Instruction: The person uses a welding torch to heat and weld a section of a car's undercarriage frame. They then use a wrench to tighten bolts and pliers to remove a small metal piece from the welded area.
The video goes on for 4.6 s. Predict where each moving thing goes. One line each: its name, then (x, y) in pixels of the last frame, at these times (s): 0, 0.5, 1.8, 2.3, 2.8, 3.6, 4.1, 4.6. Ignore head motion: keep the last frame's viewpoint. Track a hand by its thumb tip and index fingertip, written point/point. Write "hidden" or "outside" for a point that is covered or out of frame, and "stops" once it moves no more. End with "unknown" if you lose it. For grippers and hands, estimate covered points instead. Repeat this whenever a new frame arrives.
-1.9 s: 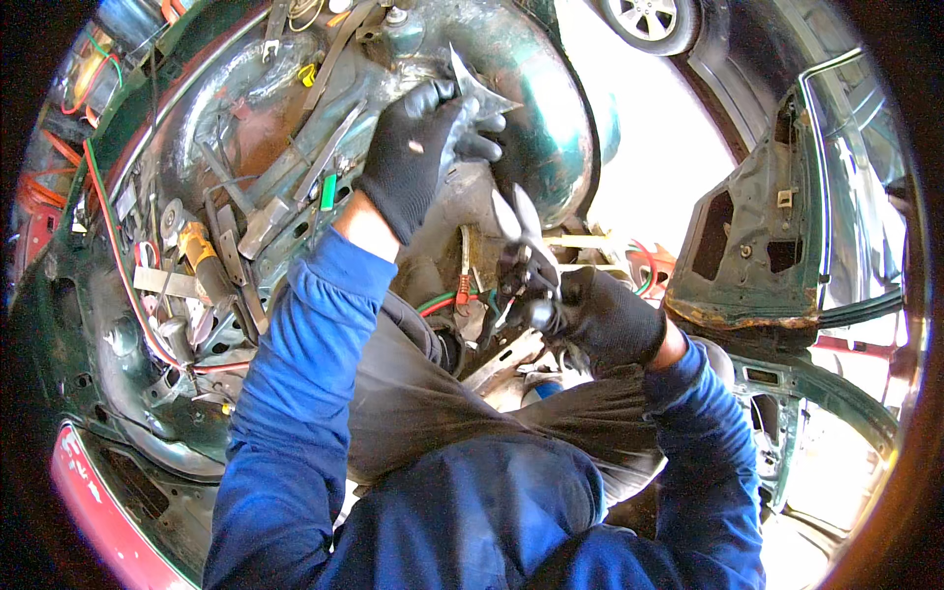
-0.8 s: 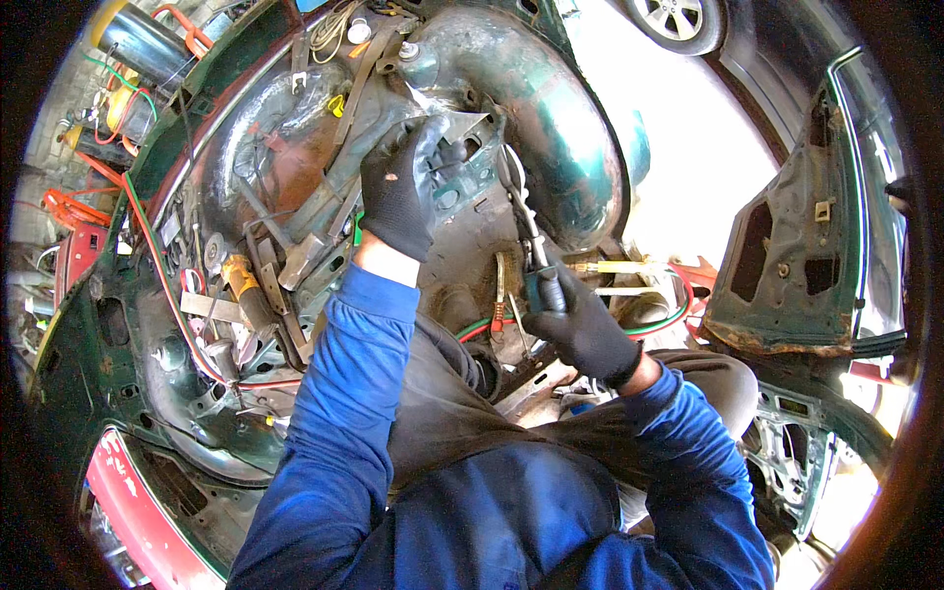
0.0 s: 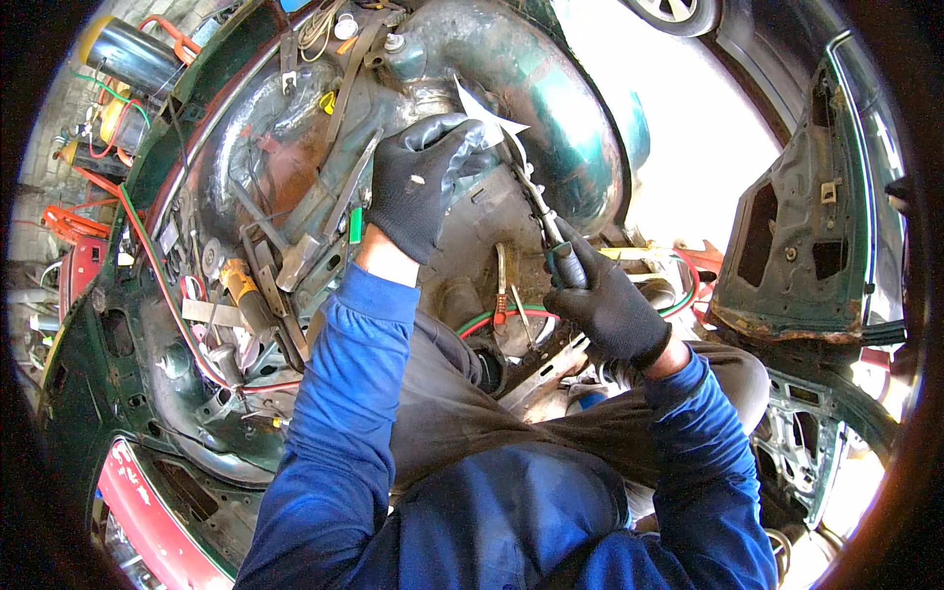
small sheet metal patch: (487, 118) (486, 124) (492, 141) (484, 141) (467, 139) (490, 174) (494, 179) (479, 173)
tin snips with teal handles: (541, 209) (539, 213) (535, 217) (538, 219) (555, 226) (550, 235) (547, 237) (541, 347)
left hand: (471, 131)/(479, 127) (471, 136)/(479, 132) (476, 145)/(480, 155) (480, 152)/(487, 163) (454, 158)/(463, 167) (482, 179)/(486, 180) (489, 186)/(491, 181) (469, 176)/(475, 180)
right hand: (550, 301)/(550, 218) (550, 301)/(549, 215) (548, 297)/(543, 229) (553, 290)/(544, 239) (568, 292)/(560, 228) (567, 299)/(557, 233) (566, 299)/(557, 261) (561, 342)/(560, 329)

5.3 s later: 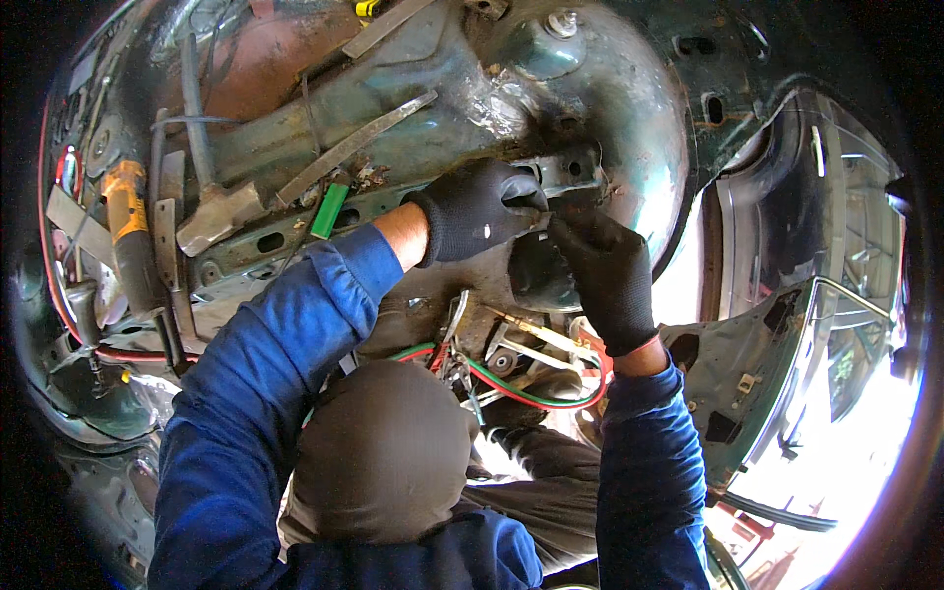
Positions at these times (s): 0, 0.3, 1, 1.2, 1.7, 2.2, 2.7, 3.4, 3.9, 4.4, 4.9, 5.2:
small sheet metal patch: (543, 218) (575, 138) (550, 200) (542, 219) (519, 268) (582, 264) (662, 258) (693, 258) (695, 285) (691, 310) stops
tin snips with teal handles: (463, 381) (463, 381) (463, 381) (463, 381) (463, 381) (457, 373) (440, 372) (554, 384) (647, 381) (631, 383) stops
left hand: (534, 222)/(539, 209) (523, 203)/(526, 178) (449, 334)/(454, 329) (454, 314)/(463, 307) (508, 280)/(521, 254) (776, 328)/(731, 272) (644, 254)/(651, 242) (683, 257)/(677, 250) (694, 288)/(684, 272) (693, 310)/(686, 297) stops
right hand: (561, 228)/(554, 223) (595, 151)/(587, 142) (600, 138)/(588, 129) (601, 143)/(591, 131) (533, 279)/(531, 268) (452, 380)/(471, 363) (416, 386)/(460, 364) (525, 435)/(529, 408) (578, 447)/(591, 409) (575, 438)/(609, 374) (579, 440)/(618, 370) (581, 440)/(617, 372)

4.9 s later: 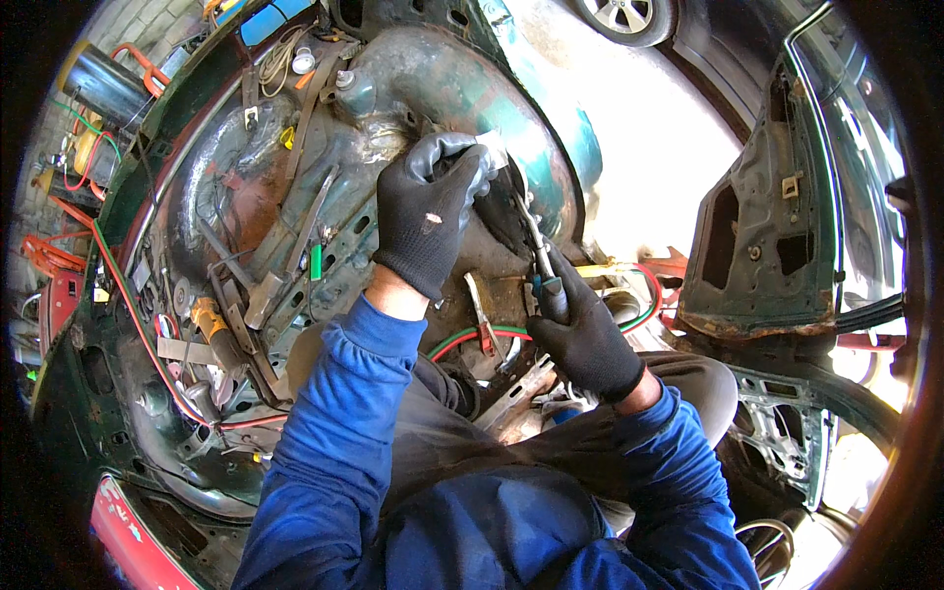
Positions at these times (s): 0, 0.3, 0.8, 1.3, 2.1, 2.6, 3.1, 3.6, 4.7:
small sheet metal patch: (491, 149) (489, 150) (487, 154) (485, 155) (491, 165) (498, 173) (498, 191) (500, 187) (465, 162)
tin snips with teal handles: (537, 243) (536, 243) (535, 244) (537, 246) (541, 245) (543, 232) (578, 193) (576, 197) (554, 219)
left hand: (481, 151)/(483, 147) (477, 151)/(481, 150) (476, 157)/(481, 152) (477, 157)/(484, 149) (484, 166)/(489, 166) (490, 173)/(496, 170) (497, 188)/(499, 190) (495, 190)/(501, 188) (442, 164)/(465, 163)
right hand: (536, 324)/(540, 245) (538, 323)/(540, 247) (546, 319)/(541, 246) (553, 313)/(539, 247) (552, 319)/(542, 244) (548, 304)/(545, 236) (553, 268)/(558, 227) (548, 274)/(552, 262) (540, 289)/(538, 280)

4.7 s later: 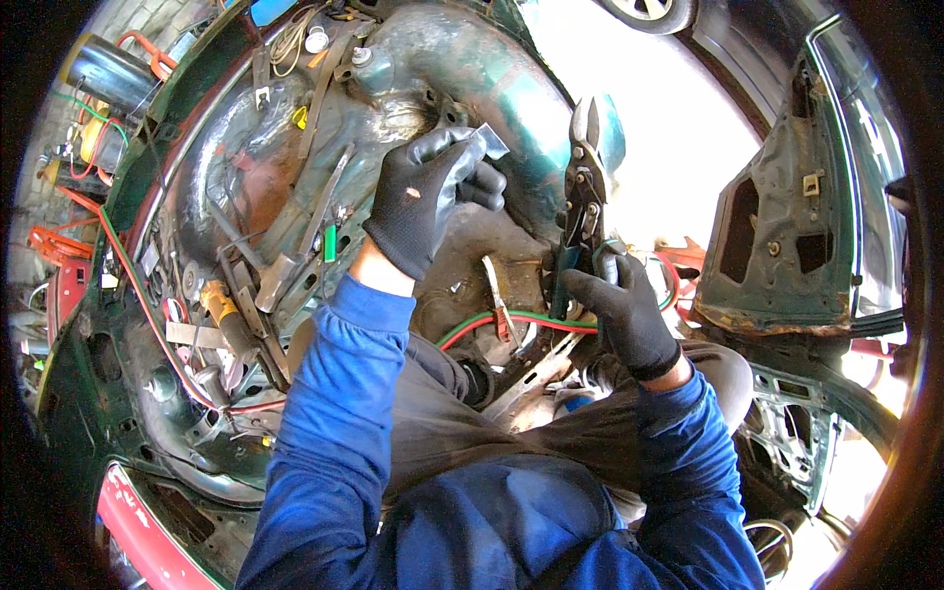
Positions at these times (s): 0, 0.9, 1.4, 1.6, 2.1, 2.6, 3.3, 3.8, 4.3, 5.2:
small sheet metal patch: (490, 142) (459, 115) (482, 121) (488, 123) (491, 124) (489, 125) (488, 128) (483, 130) (491, 131) (458, 195)
tin snips with teal handles: (584, 204) (542, 222) (531, 222) (533, 221) (535, 219) (534, 219) (535, 219) (533, 220) (538, 211) (538, 340)
left hand: (466, 143)/(489, 143) (451, 126)/(466, 121) (468, 131)/(476, 133) (475, 132)/(479, 135) (479, 133)/(482, 137) (476, 131)/(484, 136) (477, 133)/(484, 138) (472, 136)/(481, 139) (477, 138)/(484, 137) (425, 228)/(416, 222)
right hand: (566, 276)/(563, 267) (525, 304)/(527, 249) (518, 301)/(525, 254) (521, 299)/(526, 253) (522, 294)/(528, 257) (525, 292)/(528, 263) (527, 294)/(530, 261) (532, 292)/(532, 256) (540, 282)/(542, 252) (484, 228)/(490, 213)

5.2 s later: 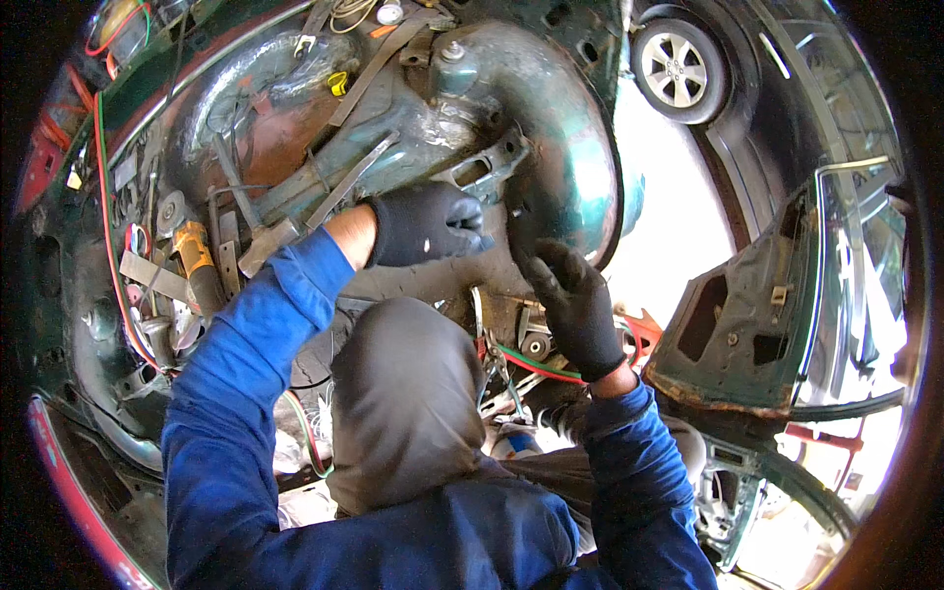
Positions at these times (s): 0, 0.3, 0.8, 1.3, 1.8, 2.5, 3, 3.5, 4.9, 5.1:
small sheet metal patch: (511, 226) (492, 236) (506, 120) hidden hidden (470, 176) (444, 180) (453, 134) hidden hidden
left hand: (482, 249)/(465, 238) (481, 245)/(486, 229) (457, 189)/(452, 174) (456, 193)/(458, 170) (459, 195)/(462, 167) (398, 174)/(400, 150) (381, 308)/(388, 292) (394, 333)/(399, 318) (328, 426)/(313, 403) (325, 428)/(313, 403)
right hand: (533, 266)/(535, 253) (517, 247)/(507, 235) (518, 123)/(521, 121) (526, 122)/(519, 118) (531, 128)/(516, 121) (480, 174)/(481, 181) (456, 187)/(455, 187) (465, 142)/(473, 143) (562, 345)/(566, 339) (605, 318)/(616, 309)

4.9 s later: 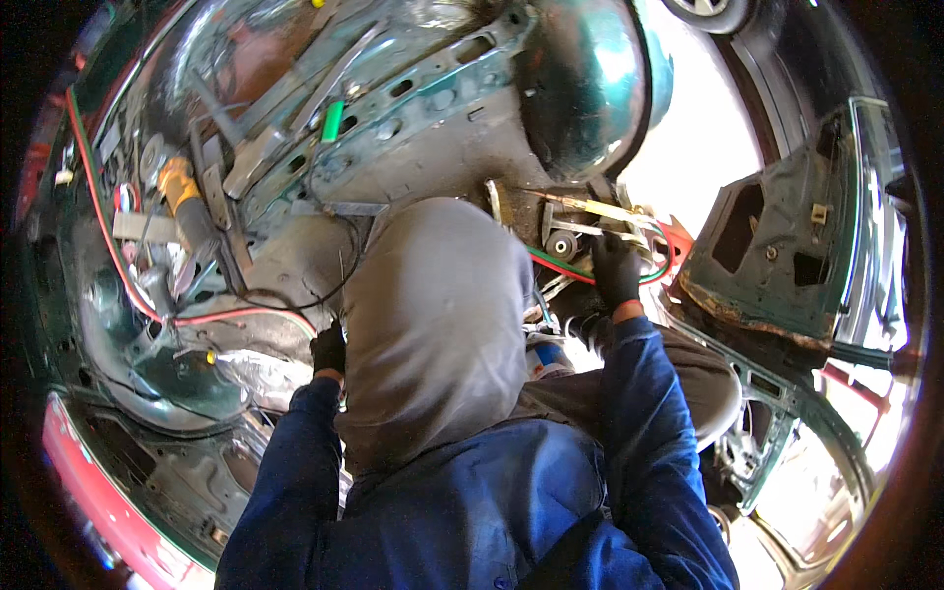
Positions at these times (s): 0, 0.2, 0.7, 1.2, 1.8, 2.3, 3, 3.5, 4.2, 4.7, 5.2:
brass welding torch: (597, 208) (619, 211) (601, 214) (605, 219) (605, 244) (732, 164) (699, 128) (708, 128) (708, 114) (689, 112) (675, 109)
coil of steel wire: hidden hidden hidden hidden (288, 373) (197, 244) (327, 148) (339, 154) stops
green lighter: (333, 121) (333, 121) (333, 121) (333, 121) (333, 121) (333, 121) (333, 121) (351, 100) outside outside outside
left hand: (348, 340)/(332, 317) (344, 342)/(330, 317) (308, 355)/(276, 331) (333, 343)/(295, 291) (296, 397)/(293, 350) (216, 241)/(229, 216) (328, 105)/(324, 68) (357, 111)/(337, 93) outside outside outside
right hand: (596, 242)/(599, 236) (642, 217)/(654, 208) (638, 243)/(656, 211) (650, 247)/(659, 234) (622, 273)/(619, 225) (748, 294)/(749, 272) (692, 312)/(713, 279) (686, 318)/(714, 277) (690, 308)/(709, 277) (675, 323)/(695, 272) (684, 324)/(681, 269)

